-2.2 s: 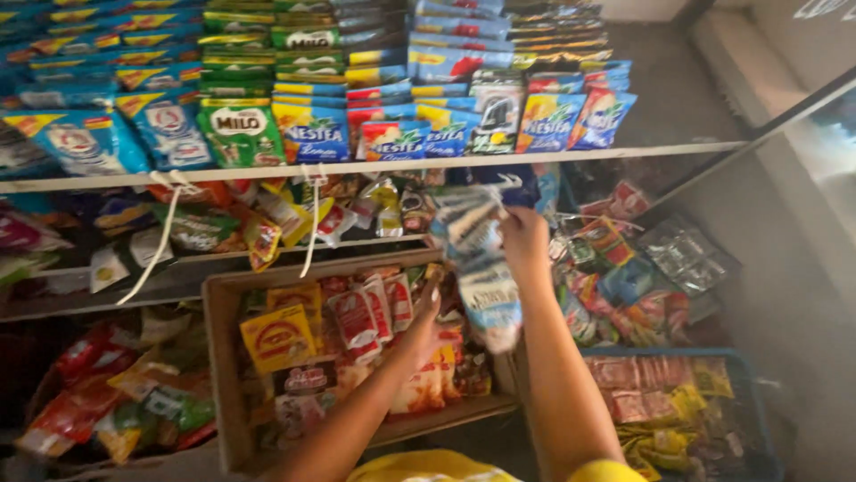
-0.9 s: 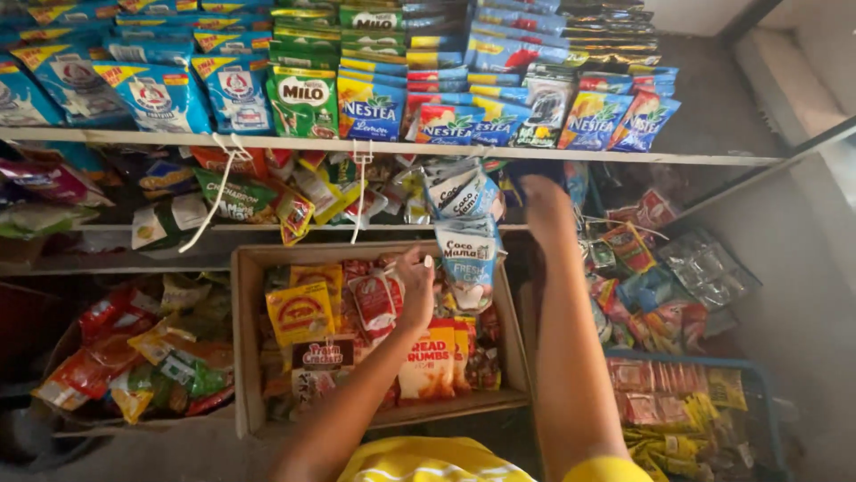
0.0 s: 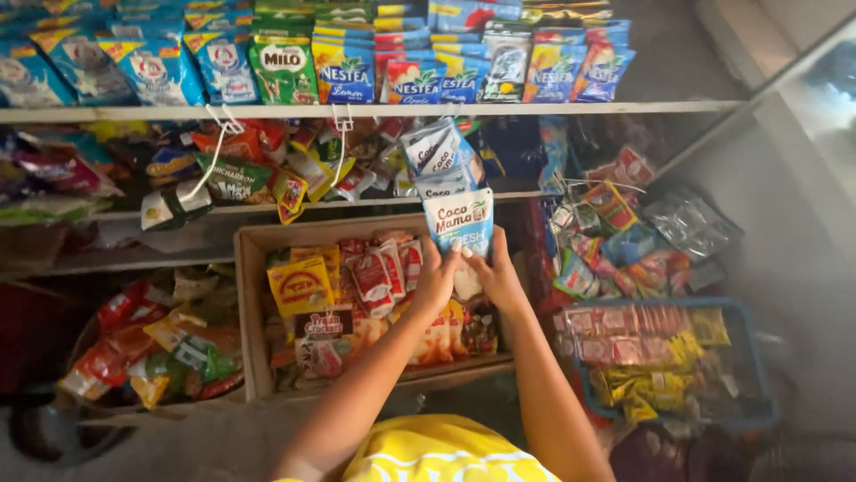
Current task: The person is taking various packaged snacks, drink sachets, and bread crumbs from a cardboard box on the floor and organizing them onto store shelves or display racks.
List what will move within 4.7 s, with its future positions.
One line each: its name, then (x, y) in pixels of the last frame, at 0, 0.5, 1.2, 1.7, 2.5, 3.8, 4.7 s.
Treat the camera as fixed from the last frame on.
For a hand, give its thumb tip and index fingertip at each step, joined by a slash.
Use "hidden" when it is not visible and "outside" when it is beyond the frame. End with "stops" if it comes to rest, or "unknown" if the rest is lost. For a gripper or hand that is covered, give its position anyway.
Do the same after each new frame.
blue and white Coco Mama pouch: (460, 238) (439, 293) hidden hidden hidden hidden hidden
blue and white Coco Mama pouch: (444, 189) (444, 189) (451, 201) (435, 216) (434, 266) hidden hidden
blue and white Coco Mama pouch: hidden hidden hidden (437, 161) (437, 161) (436, 195) (420, 248)
left hand: (456, 243)/(433, 220) (436, 301)/(429, 288) (434, 208)/(420, 196) (433, 219)/(430, 209) (432, 269)/(419, 258) (436, 217)/(420, 198) (418, 246)/(391, 216)
right hand: (465, 251)/(478, 228) (445, 306)/(452, 295) (484, 215)/(489, 198) (442, 225)/(464, 205) (442, 277)/(452, 269) (450, 224)/(459, 205) (455, 251)/(464, 244)

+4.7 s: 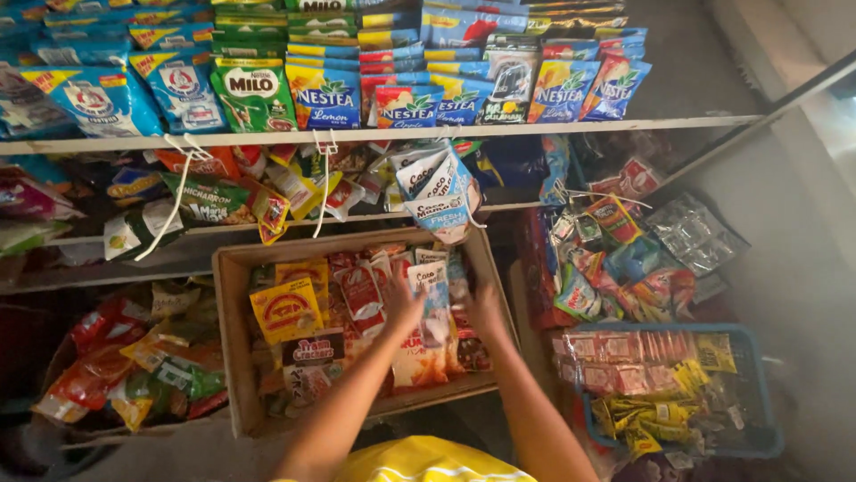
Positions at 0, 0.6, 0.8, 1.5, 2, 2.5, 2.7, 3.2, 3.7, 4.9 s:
blue and white Coco Mama pouch: (441, 216) (442, 235) (441, 253) (438, 302) hidden hidden hidden hidden hidden hidden
blue and white Coco Mama pouch: (445, 182) (445, 182) (445, 182) (445, 182) (445, 182) (437, 192) (437, 198) (446, 260) (439, 281) hidden
blue and white Coco Mama pouch: hidden hidden hidden (414, 175) (414, 175) (414, 175) (414, 175) (414, 175) (414, 175) (430, 224)
left hand: (427, 285)/(398, 256) (439, 245)/(430, 227) (437, 263)/(432, 251) (434, 303)/(428, 293) (431, 230)/(410, 210) (439, 218)/(429, 202) (420, 213)/(418, 205) (425, 262)/(425, 249) (421, 286)/(425, 279) (430, 242)/(417, 227)
right hand: (466, 288)/(475, 279) (455, 248)/(465, 221) (455, 262)/(465, 239) (453, 311)/(462, 298) (465, 221)/(482, 194) (454, 227)/(459, 205) (467, 217)/(475, 194) (472, 268)/(471, 257) (466, 293)/(464, 280) (447, 249)/(455, 222)

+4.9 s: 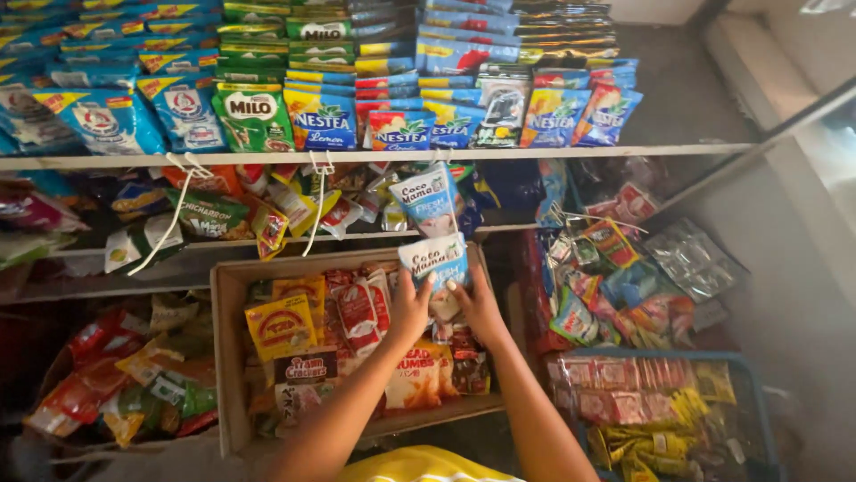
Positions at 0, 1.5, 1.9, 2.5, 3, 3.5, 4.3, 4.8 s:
blue and white Coco Mama pouch: (428, 201) (428, 201) (428, 227) (435, 287) (427, 337) hidden hidden hidden
left hand: (433, 277)/(421, 260) (427, 246)/(399, 222) (423, 223)/(408, 207) (431, 297)/(425, 284) (420, 337)/(411, 323) (402, 231)/(383, 212) (411, 213)/(390, 200) (446, 240)/(409, 197)
right hand: (451, 284)/(459, 257) (482, 271)/(492, 252) (443, 224)/(452, 202) (453, 293)/(468, 271) (438, 340)/(443, 327) (459, 231)/(471, 205) (433, 213)/(440, 181) (454, 185)/(427, 187)

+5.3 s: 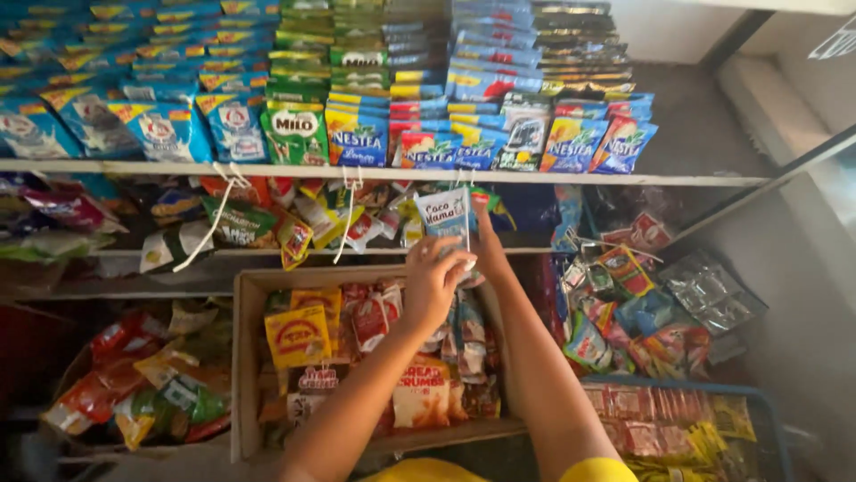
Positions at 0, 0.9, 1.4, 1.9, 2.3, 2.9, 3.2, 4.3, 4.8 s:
blue and white Coco Mama pouch: (447, 222) (462, 293) (449, 315) hidden hidden hidden hidden (420, 320) (420, 320)
green Del Monte tomato sauce pouch: (490, 205) (490, 205) (490, 205) (471, 184) (471, 209) (510, 286) (481, 316) (444, 345) (444, 345)
left hand: (468, 263)/(469, 256) (452, 304)/(439, 280) (443, 321)/(419, 301) (487, 250)/(490, 239) (478, 251)/(478, 245) (480, 323)/(463, 288) (471, 349)/(459, 320) (301, 398)/(289, 387) (275, 363)/(258, 348)
right hand: (463, 232)/(472, 200) (479, 301)/(488, 266) (463, 322)/(470, 292) (466, 216)/(486, 184) (468, 234)/(466, 223) (503, 292)/(498, 282) (488, 310)/(485, 298) (413, 370)/(420, 346) (310, 347)/(319, 325)

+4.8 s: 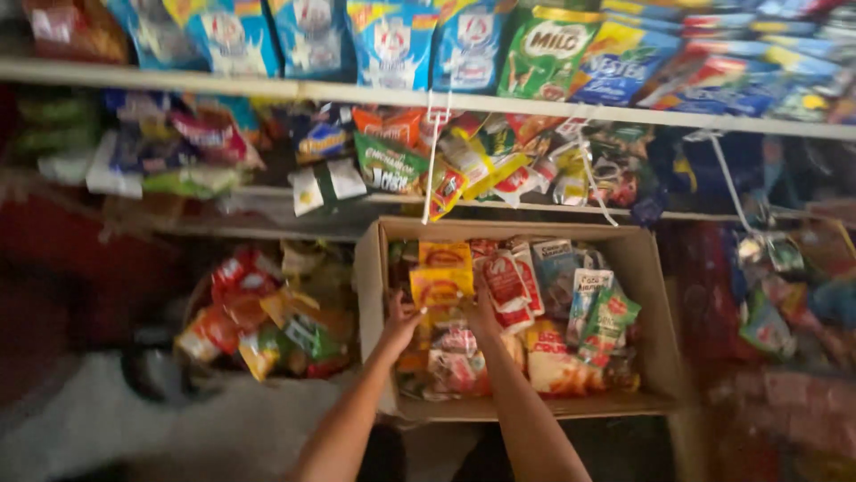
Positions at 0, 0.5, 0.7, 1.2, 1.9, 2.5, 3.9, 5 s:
yellow packet with red logo: (441, 291) (441, 301) (441, 315) (433, 289) (407, 242) (419, 176) (416, 118) (416, 118)
yellow packet with red logo: (445, 256) (445, 256) (445, 256) (445, 256) (445, 256) (445, 256) (441, 263) (415, 261)
left hand: (427, 308)/(403, 289) (421, 304)/(419, 291) (432, 302)/(433, 290) (416, 256)/(411, 247) (400, 205)/(401, 197) (399, 157)/(393, 152) (428, 303)/(416, 287) (392, 237)/(391, 230)
right hand: (457, 297)/(465, 275) (447, 301)/(445, 292) (455, 304)/(455, 285) (448, 246)/(443, 236) (433, 210)/(431, 200) (455, 173)/(455, 165) (469, 295)/(470, 273) (477, 282)/(460, 266)

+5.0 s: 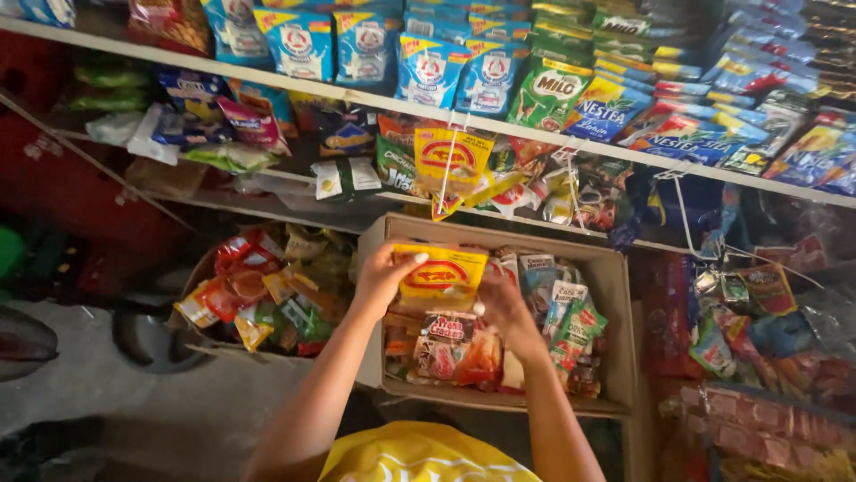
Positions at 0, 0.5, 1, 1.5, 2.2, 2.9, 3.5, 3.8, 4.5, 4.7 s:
yellow packet with red logo: (437, 278) (421, 270) (421, 261) (422, 256) (461, 172) (448, 174) stops
prawn crackers packet: (443, 345) (443, 345) (443, 345) (443, 345) (443, 345) (443, 345) (438, 362) (429, 333) (423, 273) (423, 269)
left hand: (420, 257)/(417, 251) (416, 234)/(412, 233) (417, 227)/(414, 226) (419, 230)/(408, 223) (434, 158)/(421, 147) (420, 286)/(415, 275) (434, 351)/(433, 349) (425, 318)/(426, 312) (418, 234)/(419, 225) (417, 231)/(419, 223)
right hand: (488, 300)/(474, 286) (453, 238)/(458, 235) (458, 233)/(460, 231) (464, 235)/(467, 228) (497, 164)/(509, 162) (501, 294)/(504, 282) (452, 356)/(444, 350) (445, 322)/(440, 314) (447, 242)/(445, 230) (450, 241)/(445, 225)

